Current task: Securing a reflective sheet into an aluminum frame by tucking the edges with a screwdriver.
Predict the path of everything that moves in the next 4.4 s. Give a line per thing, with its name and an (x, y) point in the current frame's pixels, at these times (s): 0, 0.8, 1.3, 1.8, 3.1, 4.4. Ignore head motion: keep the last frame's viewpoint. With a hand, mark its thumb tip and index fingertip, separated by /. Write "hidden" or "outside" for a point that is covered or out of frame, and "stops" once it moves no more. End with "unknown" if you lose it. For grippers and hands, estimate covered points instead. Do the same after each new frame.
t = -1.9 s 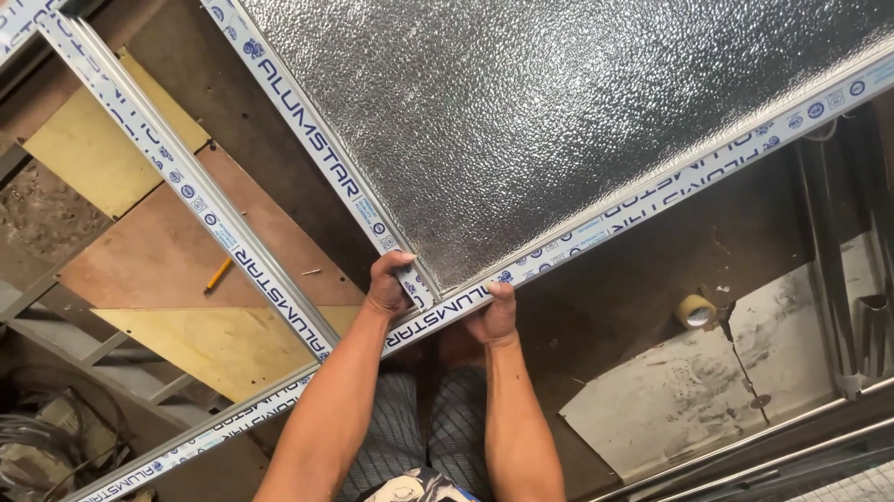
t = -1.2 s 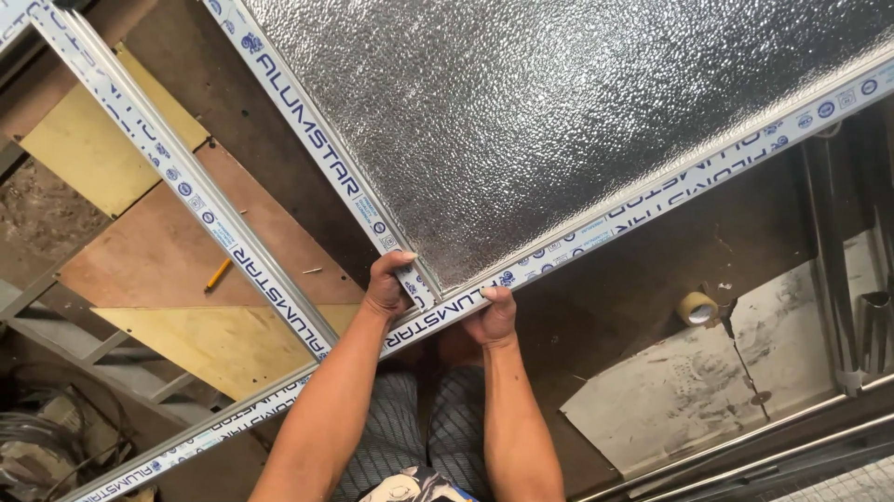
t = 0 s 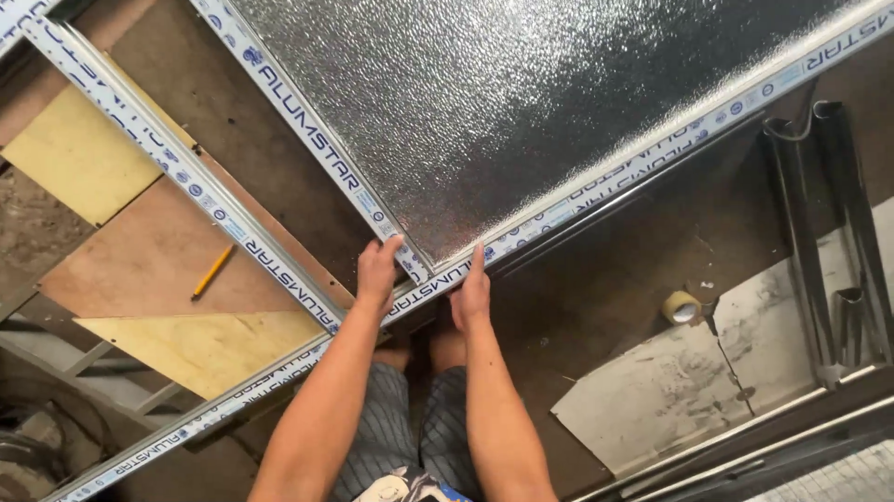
textured reflective silver sheet: (506, 81) (506, 81) (452, 61) (459, 57) (478, 74) (481, 129)
left hand: (400, 237)/(398, 239) (393, 252)/(400, 238) (397, 227)/(404, 228) (413, 263)/(414, 260) (422, 263)/(412, 271) (405, 268)/(388, 263)
right hand: (481, 247)/(462, 248) (446, 279)/(450, 270) (443, 257)/(439, 268) (435, 249)/(438, 261) (424, 270)/(439, 266) (489, 268)/(497, 264)

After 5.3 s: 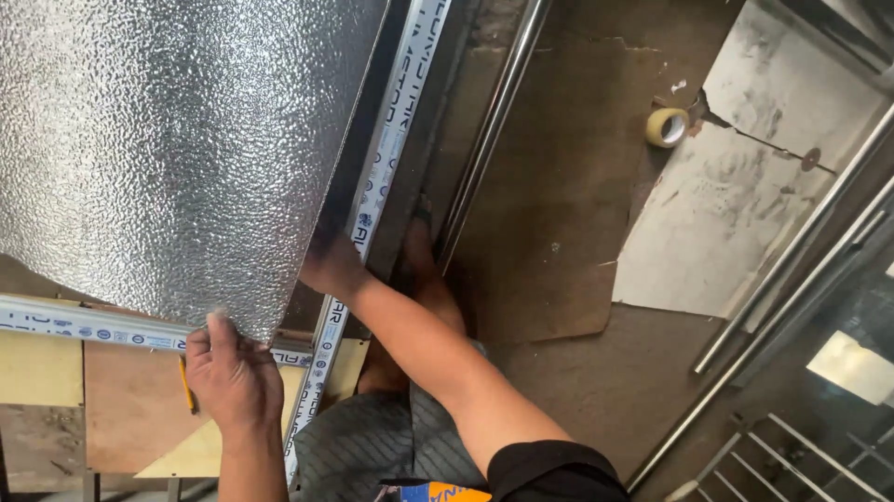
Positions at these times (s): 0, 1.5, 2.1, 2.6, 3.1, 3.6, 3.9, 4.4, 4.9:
textured reflective silver sheet: (168, 139) (259, 15) (234, 114) (250, 149) (248, 201) (243, 198) (245, 180) (248, 198) (254, 186)
screwdriver with black and yellow handle: hidden hidden (390, 237) (380, 329) (349, 336) (344, 340) (352, 337) (345, 339) (344, 339)
left hand: (210, 319)/(216, 342) (222, 332)/(209, 325) (283, 318)/(228, 295) (301, 279)/(300, 292) (305, 295)/(295, 310) (306, 293)/(299, 303) (311, 284)/(307, 295) (307, 293)/(299, 307) (313, 285)/(308, 295)
right hand: (284, 242)/(284, 242) (281, 222)/(251, 203) (364, 228)/(354, 194) (348, 313)/(340, 310) (323, 311)/(332, 322) (320, 316)/(331, 328) (329, 323)/(329, 327) (320, 315)/(327, 327) (323, 315)/(332, 329)

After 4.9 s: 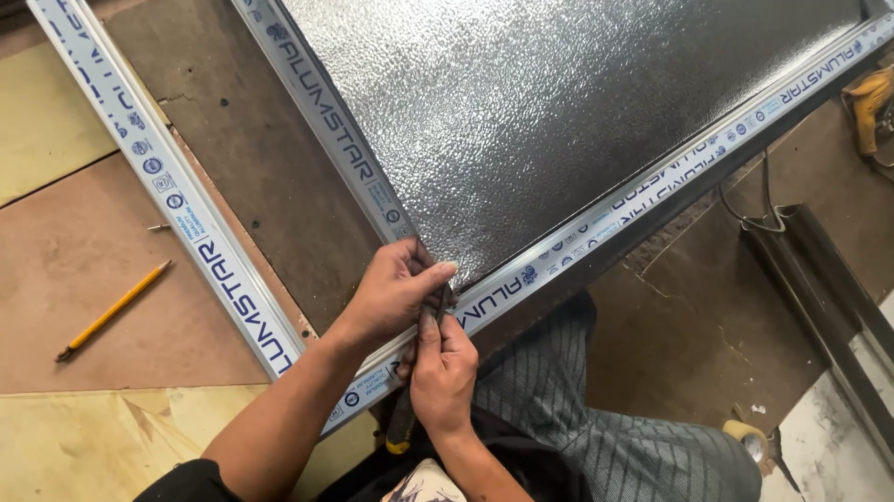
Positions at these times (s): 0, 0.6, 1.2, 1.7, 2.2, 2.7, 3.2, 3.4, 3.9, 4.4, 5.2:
textured reflective silver sheet: (545, 95) (543, 101) (535, 104) (521, 106) (512, 106) (502, 80) (503, 73) (474, 89) (511, 95) stops
screwdriver with black and yellow handle: (419, 372) (419, 373) (422, 374) (419, 369) (420, 371) (416, 377) (417, 351) (421, 380) (421, 378) (425, 374) (420, 370)
left hand: (454, 266)/(434, 275) (455, 262)/(432, 273) (453, 269)/(436, 277) (450, 266)/(431, 279) (447, 258)/(428, 273) (444, 271)/(426, 276) (433, 273)/(414, 279) (436, 265)/(418, 280) (440, 260)/(410, 284) (444, 261)/(426, 279) (445, 258)/(425, 278)
right hand: (426, 316)/(414, 348) (424, 319)/(412, 348) (424, 319)/(411, 345) (423, 323)/(413, 317) (419, 319)/(407, 343) (419, 322)/(407, 345) (420, 325)/(405, 345) (421, 328)/(410, 353) (419, 322)/(409, 347) (425, 329)/(413, 351) (420, 315)/(413, 342)

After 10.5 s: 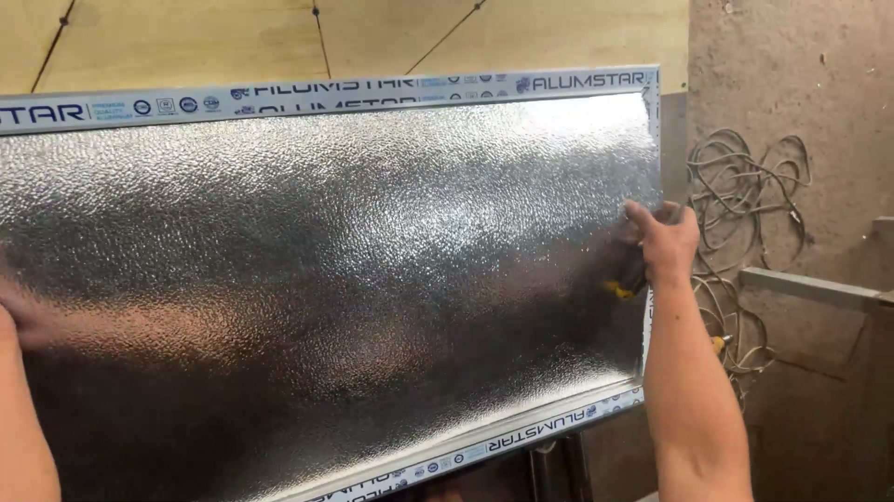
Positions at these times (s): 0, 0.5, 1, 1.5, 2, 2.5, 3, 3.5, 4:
textured reflective silver sheet: (314, 286) (325, 283) (390, 265) (493, 283) (513, 272) (515, 277) (412, 290) (365, 244) (283, 294)
screwdriver with black and yellow handle: (636, 265) (618, 265) (653, 329) hidden hidden hidden hidden (228, 335) (175, 355)
right hand: (633, 202)/(663, 207) (606, 204)/(644, 211) (648, 269)/(654, 257) (639, 295)/(657, 298) (635, 292)/(649, 297) (639, 294)/(652, 300) (618, 280)/(650, 269) (170, 397)/(135, 317) (148, 399)/(155, 307)

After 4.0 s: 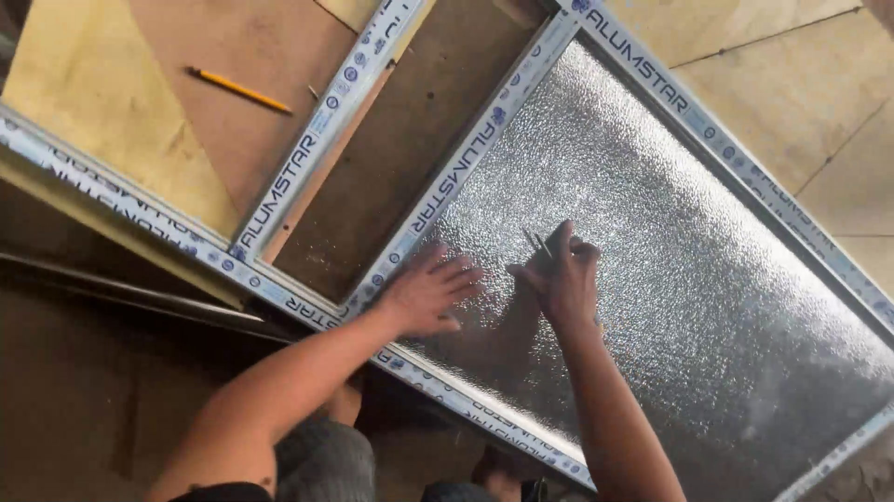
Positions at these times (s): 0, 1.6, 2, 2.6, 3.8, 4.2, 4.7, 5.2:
textured reflective silver sheet: (643, 286) (576, 354) (576, 354) (576, 354) (595, 253) (588, 251) (572, 247) (619, 272)
screwdriver with black and yellow handle: (552, 262) hidden (230, 498) (371, 323) (411, 287) (423, 231) (421, 223) (345, 202)
left hand: (461, 328)/(480, 288) (399, 290)/(460, 242) (398, 298)/(457, 243) (386, 217)/(444, 242) (458, 129)/(508, 167) (460, 131)/(505, 161) (436, 152)/(482, 204) (441, 162)/(468, 191)

